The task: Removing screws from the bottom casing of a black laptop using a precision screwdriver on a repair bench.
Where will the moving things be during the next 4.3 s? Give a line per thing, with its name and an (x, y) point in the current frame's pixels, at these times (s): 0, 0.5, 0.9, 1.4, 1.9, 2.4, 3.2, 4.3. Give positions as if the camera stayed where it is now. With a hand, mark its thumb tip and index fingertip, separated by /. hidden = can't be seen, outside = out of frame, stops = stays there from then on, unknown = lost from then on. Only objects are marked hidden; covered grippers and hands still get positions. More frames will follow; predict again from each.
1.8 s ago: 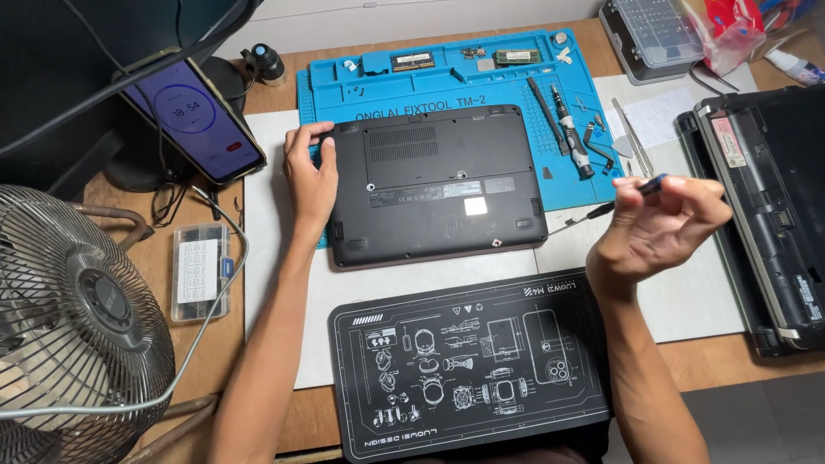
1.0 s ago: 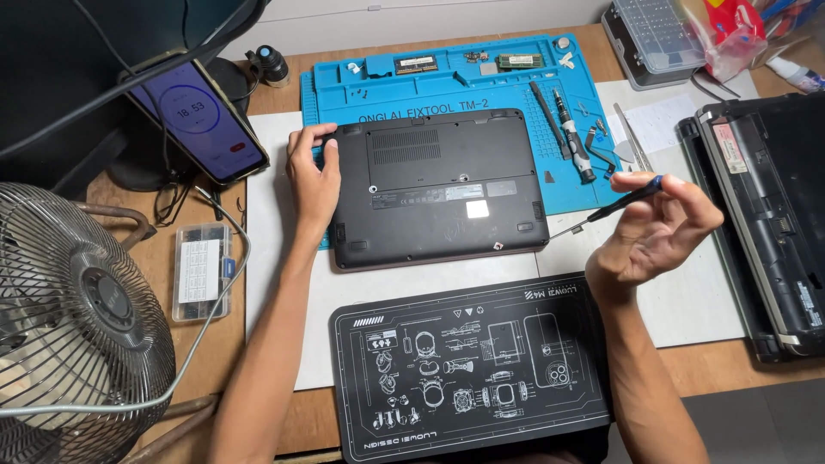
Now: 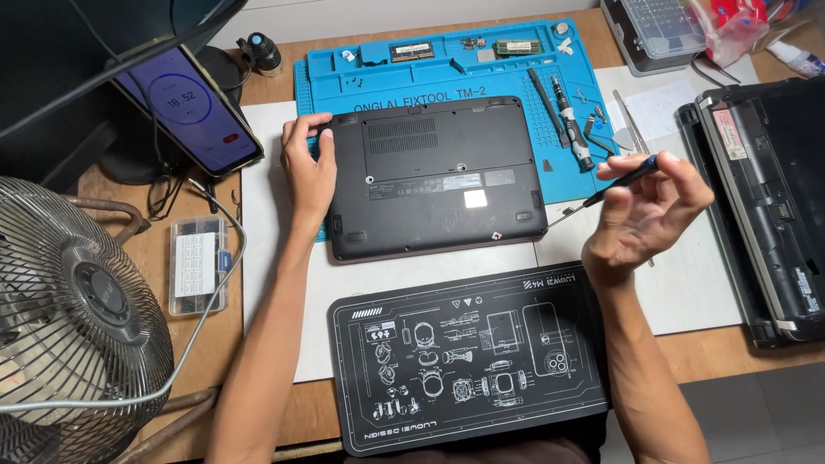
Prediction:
black precision screwdriver with blue cap: (603, 193) (604, 196) (617, 178) (510, 30) (427, 6) (416, 0) (422, 30) (422, 30)
right hand: (624, 184)/(661, 162) (627, 181)/(668, 160) (649, 162)/(697, 146) outside outside outside outside outside

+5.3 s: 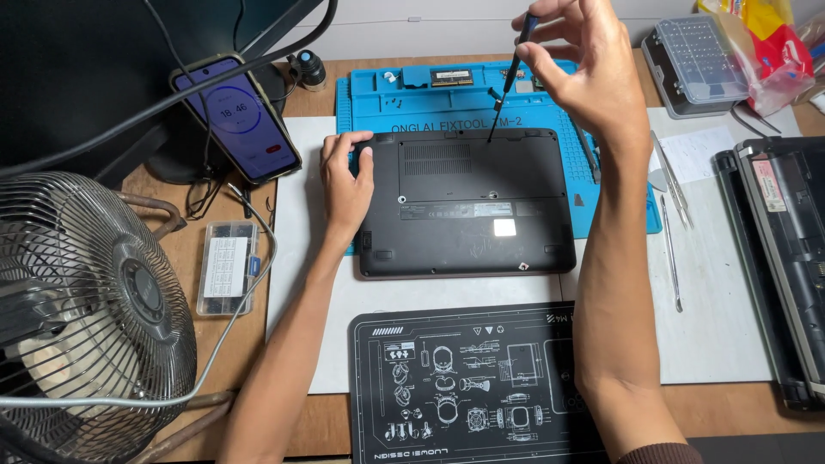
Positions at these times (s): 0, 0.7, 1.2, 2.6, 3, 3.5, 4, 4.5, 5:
black precision screwdriver with blue cap: (511, 77) (522, 89) (513, 90) (487, 99) (481, 102) (476, 76) (484, 76) stops
right hand: (520, 43)/(538, 11) (532, 60)/(561, 44) (524, 68)/(548, 44) (500, 87)/(522, 61) (490, 87)/(514, 59) (480, 41)/(501, 24) (487, 40)/(511, 20) (492, 40)/(505, 26) (482, 39)/(511, 24)

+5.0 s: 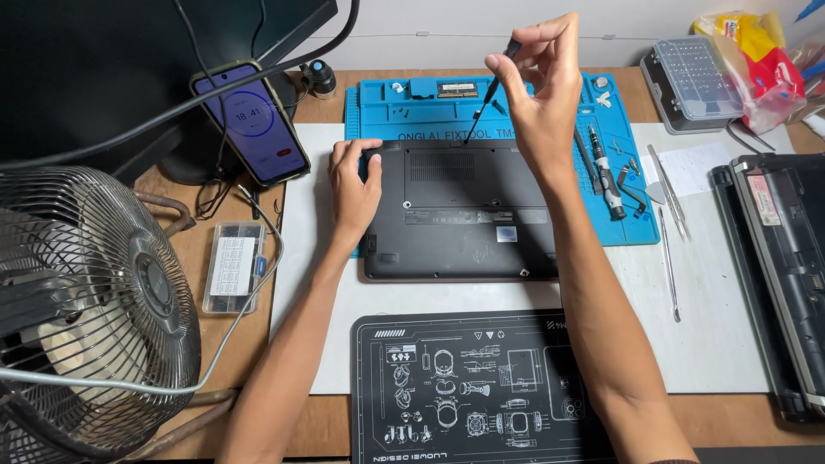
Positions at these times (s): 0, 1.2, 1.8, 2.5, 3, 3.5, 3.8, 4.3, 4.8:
black precision screwdriver with blue cap: (491, 92) (487, 84) (487, 76) (449, 94) (447, 96) (499, 83) (585, 134) (671, 229) (651, 239)
left hand: (373, 157)/(380, 145) (374, 157)/(381, 146) (393, 160)/(394, 147) (401, 163)/(400, 164) (404, 164)/(400, 157) (417, 171)/(398, 140) (408, 164)/(397, 143) stops
right hand: (491, 53)/(519, 39) (498, 57)/(511, 32) (514, 41)/(542, 21) (471, 66)/(501, 36) (464, 71)/(494, 39) (535, 51)/(575, 34) (626, 107)/(672, 92) (707, 218)/(760, 207) (675, 231)/(716, 216)

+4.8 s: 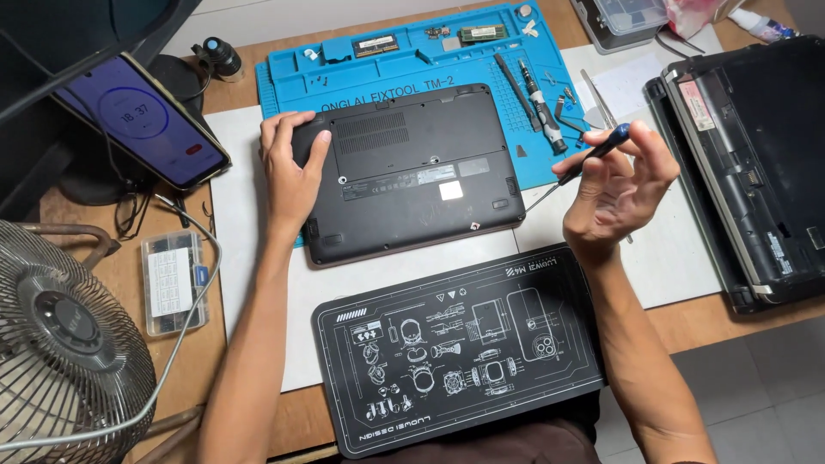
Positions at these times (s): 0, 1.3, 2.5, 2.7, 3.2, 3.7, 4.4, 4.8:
black precision screwdriver with blue cap: (576, 170) (569, 193) (568, 194) (567, 188) (570, 188) (568, 193) stops
right hand: (598, 157)/(632, 133) (589, 172)/(635, 172) (587, 169)/(629, 173) (622, 189)/(621, 166) (612, 182)/(625, 169) (590, 172)/(620, 170) (582, 175)/(617, 177) (580, 176)/(613, 182)

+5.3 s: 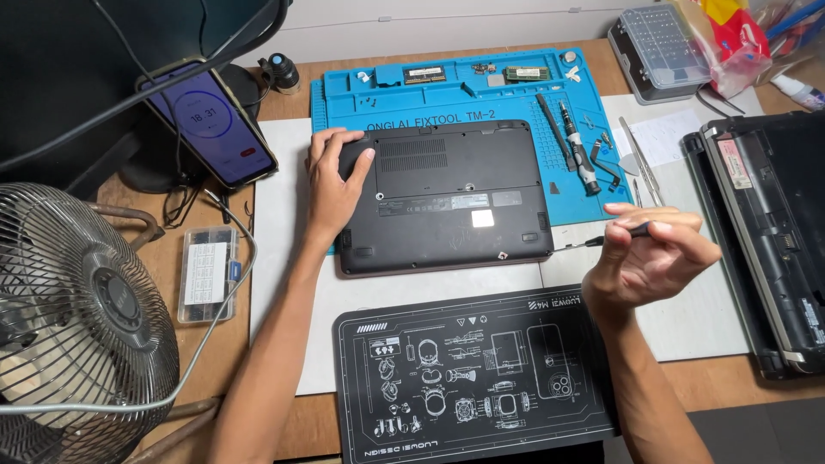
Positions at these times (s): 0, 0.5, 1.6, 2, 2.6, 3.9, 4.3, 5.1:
black precision screwdriver with blue cap: (603, 238) (601, 225) (557, 193) (554, 211) (542, 223) (547, 233) stops
right hand: (624, 227)/(657, 230) (622, 212)/(652, 207) (576, 188)/(568, 172) (585, 216)/(560, 197) (567, 227)/(542, 211) (567, 241)/(576, 226) (555, 230)/(594, 225) (545, 230)/(602, 233)

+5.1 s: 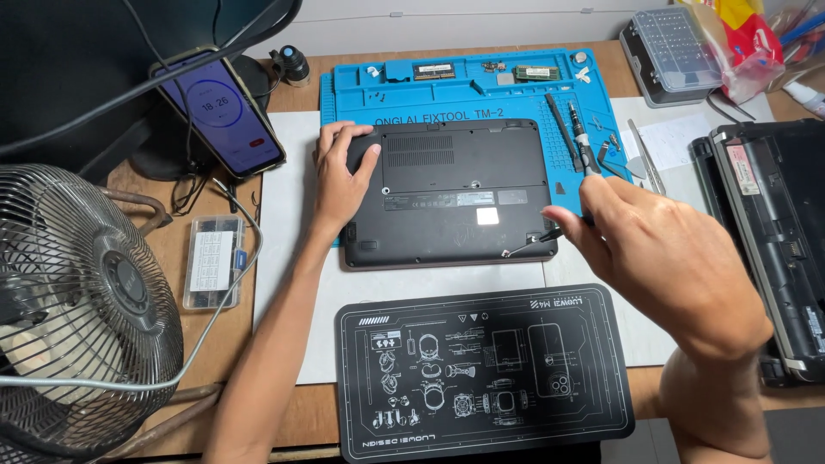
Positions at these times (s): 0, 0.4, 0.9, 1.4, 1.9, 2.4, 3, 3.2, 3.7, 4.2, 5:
black precision screwdriver with blue cap: (554, 233) (557, 239) (551, 234) (559, 235) (550, 237) (548, 226) (559, 240) (547, 245) (535, 233) (541, 226) (542, 224)
right hand: (552, 225)/(610, 230) (573, 244)/(594, 239) (567, 234)/(558, 215) (557, 210)/(599, 212) (551, 234)/(580, 228) (570, 217)/(560, 198) (560, 212)/(591, 216) (549, 245)/(558, 219) (534, 245)/(534, 224) (572, 232)/(550, 217) (568, 223)/(546, 215)

